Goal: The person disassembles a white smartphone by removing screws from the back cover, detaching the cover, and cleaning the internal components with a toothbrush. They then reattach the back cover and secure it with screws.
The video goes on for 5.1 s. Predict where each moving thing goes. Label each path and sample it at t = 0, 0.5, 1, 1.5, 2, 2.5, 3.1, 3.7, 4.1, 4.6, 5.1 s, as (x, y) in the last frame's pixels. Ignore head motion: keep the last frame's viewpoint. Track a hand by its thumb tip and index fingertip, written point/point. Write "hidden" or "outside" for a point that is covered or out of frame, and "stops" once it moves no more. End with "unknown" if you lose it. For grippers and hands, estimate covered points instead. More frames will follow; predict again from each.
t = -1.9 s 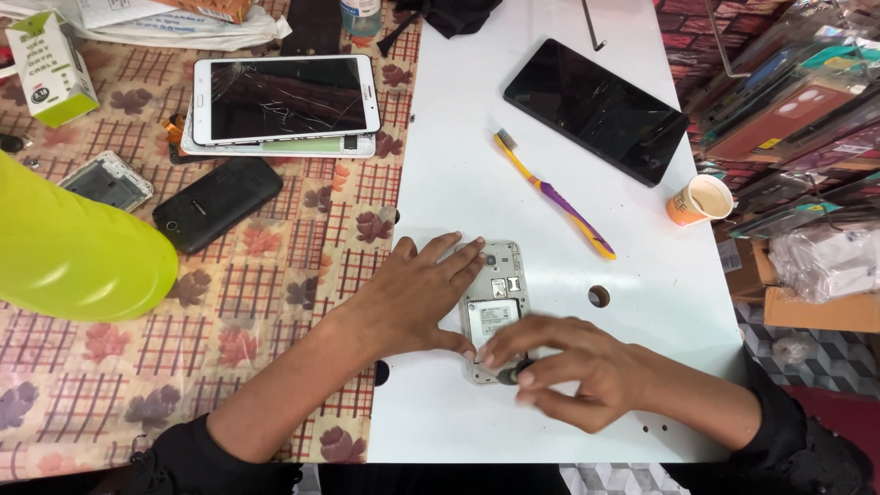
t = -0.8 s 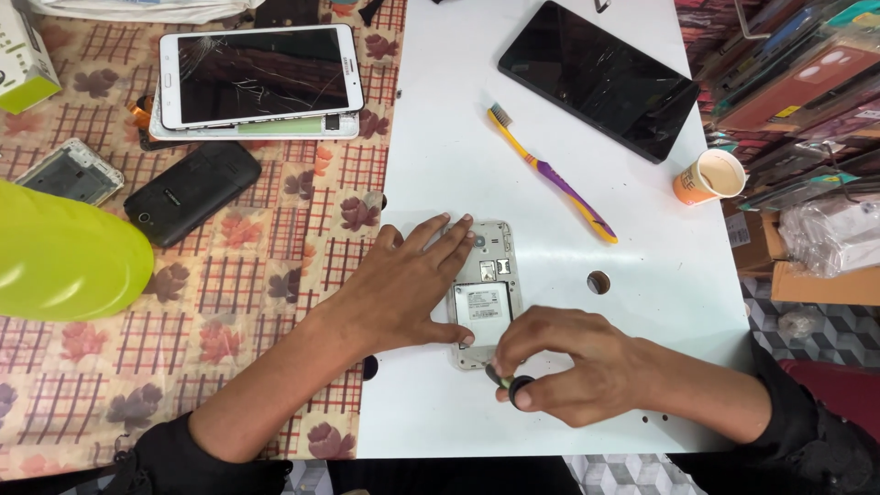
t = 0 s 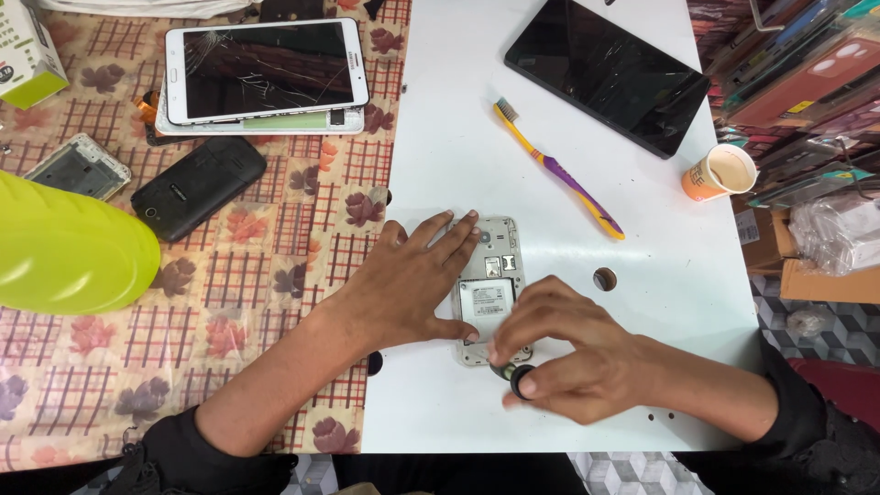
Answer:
green and black screwdriver: (516, 375) (521, 369) (567, 359) (574, 329) (564, 328) (547, 367) (529, 358) (533, 366) (520, 363) (541, 362) (531, 362)
left hand: (468, 342)/(464, 235) (470, 343)/(462, 234) (483, 360)/(485, 347) (339, 221)/(358, 216) (339, 225)/(357, 230) (466, 376)/(486, 259) stops
right hand: (514, 396)/(535, 390) (509, 380)/(522, 368) (531, 365)/(549, 344) (538, 336)/(583, 326) (538, 342)/(595, 318) (528, 376)/(548, 366) (515, 368)/(533, 352) (517, 370)/(534, 364) (520, 382)/(533, 365) (543, 357)/(542, 366) (519, 376)/(546, 372)

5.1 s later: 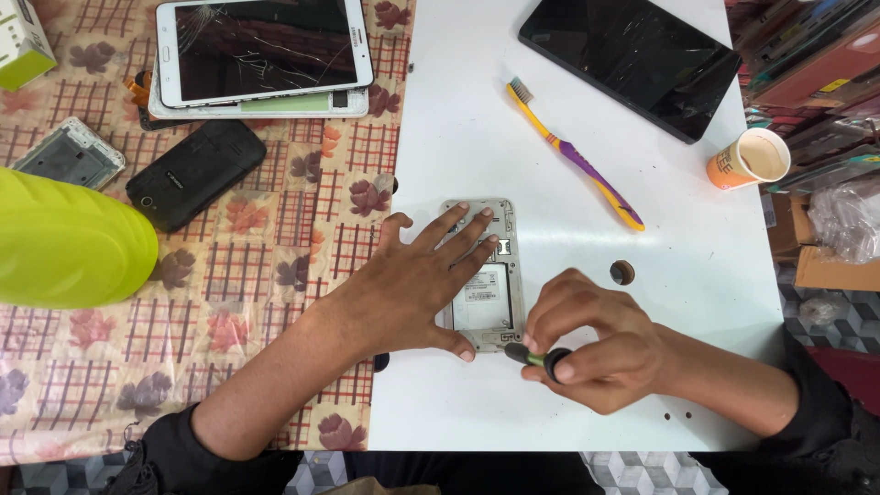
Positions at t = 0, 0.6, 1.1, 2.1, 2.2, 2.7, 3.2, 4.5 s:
green and black screwdriver: (539, 360) (544, 356) (528, 364) (539, 355) (543, 357) (596, 366) (630, 376) (554, 354)
left hand: (471, 364)/(486, 245) (471, 367)/(487, 244) (470, 366)/(485, 244) (469, 367)/(484, 245) (469, 367)/(484, 245) (494, 367)/(494, 351) (494, 335)/(485, 337) (475, 321)/(488, 313)
right hand: (526, 373)/(556, 373) (526, 368)/(541, 370) (527, 399)/(545, 384) (540, 358)/(541, 351) (545, 361)/(547, 353) (571, 373)/(572, 357) (714, 389)/(615, 382) (543, 349)/(559, 351)

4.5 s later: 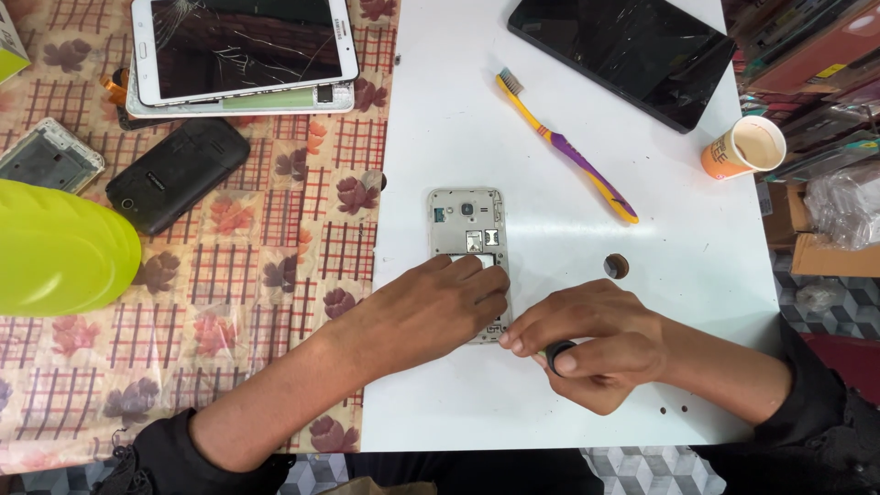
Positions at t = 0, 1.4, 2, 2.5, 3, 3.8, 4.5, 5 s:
green and black screwdriver: (553, 355) (557, 355) (558, 351) (541, 343) (536, 340) (557, 333) (566, 347) (560, 351)
left hand: (472, 319)/(484, 311) (473, 320)/(484, 310) (474, 318)/(488, 308) (473, 319)/(486, 309) (474, 318)/(487, 308) (471, 316)/(485, 311) (493, 344)/(485, 314) (336, 220)/(365, 203)
right hand: (541, 349)/(559, 353) (550, 345)/(558, 355) (548, 345)/(561, 353) (536, 354)/(562, 360) (533, 360)/(554, 352) (556, 336)/(563, 334) (549, 348)/(598, 342) (541, 358)/(584, 346)

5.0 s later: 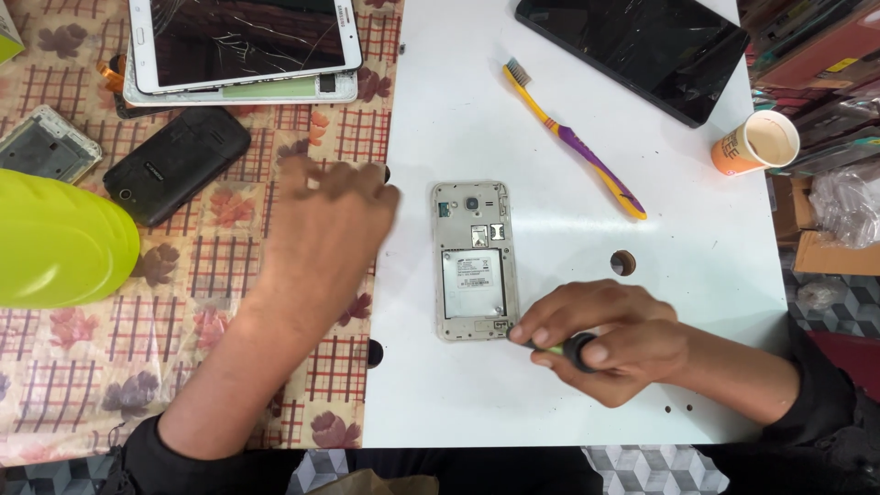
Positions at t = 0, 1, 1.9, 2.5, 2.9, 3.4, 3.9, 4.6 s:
green and black screwdriver: (561, 349) (551, 363) (557, 362) (538, 348) (526, 353) (549, 355) (579, 345) (509, 332)
smartphone body: (473, 267) (473, 267) (473, 267) (473, 267) (473, 267) (473, 267) (473, 267) (496, 259)
silver-white phone back frame: (473, 253) (473, 253) (473, 253) (473, 253) (473, 253) (473, 253) (473, 253) (484, 237)
left hand: (334, 215)/(363, 198) (324, 223)/(337, 224) (474, 333)/(484, 261) (474, 335)/(485, 263) (474, 335)/(491, 259) (476, 350)/(501, 296) (377, 210)/(388, 191) (477, 359)/(481, 263)
right hand: (542, 356)/(586, 345) (529, 361)/(560, 365) (539, 355)/(569, 359) (518, 352)/(508, 337) (522, 371)/(540, 368) (527, 361)/(566, 358) (580, 340)/(566, 348) (504, 337)/(504, 295)

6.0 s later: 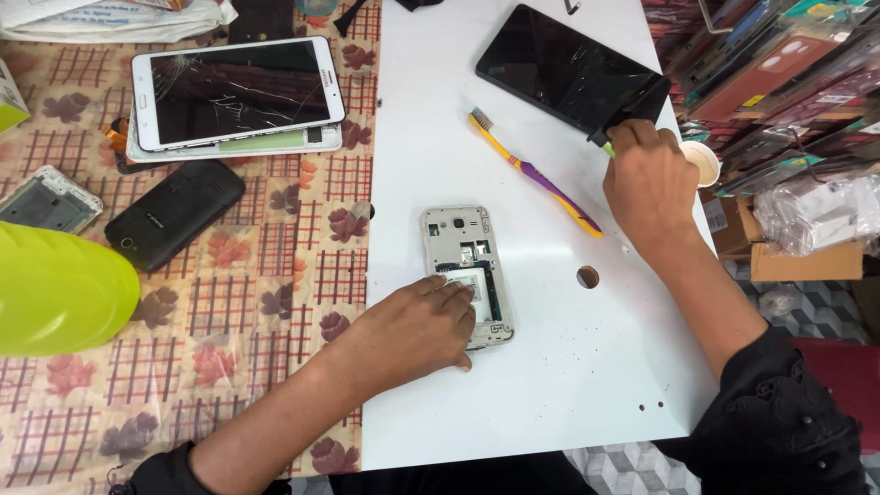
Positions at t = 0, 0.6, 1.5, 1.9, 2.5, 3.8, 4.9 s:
green and black screwdriver: (610, 148) (601, 146) (523, 287) (511, 265) (509, 283) (513, 387) (550, 275)
smartphone body: (472, 282) (472, 282) (462, 289) (467, 291) (471, 304) stops
silver-white phone back frame: (467, 269) (467, 269) (431, 189) (436, 182) (426, 170) stops
thin L-shaped green circuit board: hidden hidden (496, 310) (496, 310) (506, 331) (495, 305) (502, 189)
green circuit board with metal shield: hidden hidden (466, 257) (466, 257) (462, 265) (476, 259) (479, 275)
left hand: (460, 368)/(454, 311) (465, 367)/(456, 312) (366, 228)/(390, 196) (425, 250)/(403, 199) (423, 237)/(397, 190) (448, 282)/(458, 250) (469, 286)/(468, 270)
right hand: (621, 151)/(618, 136) (609, 144)/(611, 129) (499, 267)/(484, 235) (495, 273)/(477, 228) (495, 295)/(488, 267) (484, 381)/(497, 355) (520, 294)/(508, 271)

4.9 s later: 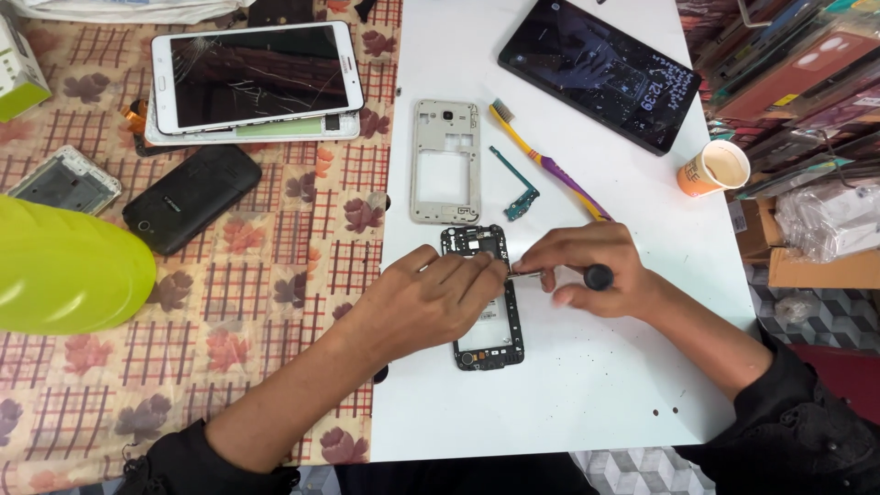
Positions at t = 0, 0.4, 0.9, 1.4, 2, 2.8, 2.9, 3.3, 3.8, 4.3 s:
green and black screwdriver: (569, 275) (552, 235) (579, 192) (622, 272) (581, 313) (590, 312) (584, 293) (578, 277) (596, 293) (621, 316)
yellow and purple toothbrush: (554, 168) (554, 168) (558, 170) (569, 248) (538, 306) (545, 296) (546, 273) (543, 268) (551, 282) (566, 301)
green circuit board with metal shield: (498, 272) (496, 195) (496, 176) stops
left hand: (486, 283)/(486, 267) (479, 293)/(476, 216) (480, 296)/(477, 221) (471, 304)/(460, 199) (477, 346)/(472, 227) (479, 346)/(474, 226) (479, 345)/(472, 223) (477, 350)/(468, 212) (477, 352)/(471, 216) (476, 355)/(473, 220)
right hand: (537, 293)/(526, 269) (538, 222)/(518, 206) (567, 197)/(574, 173) (622, 276)/(556, 220) (599, 320)/(526, 299) (613, 302)/(546, 270) (594, 303)/(536, 279) (588, 300)/(522, 271) (609, 302)/(539, 271) (618, 321)/(553, 285)

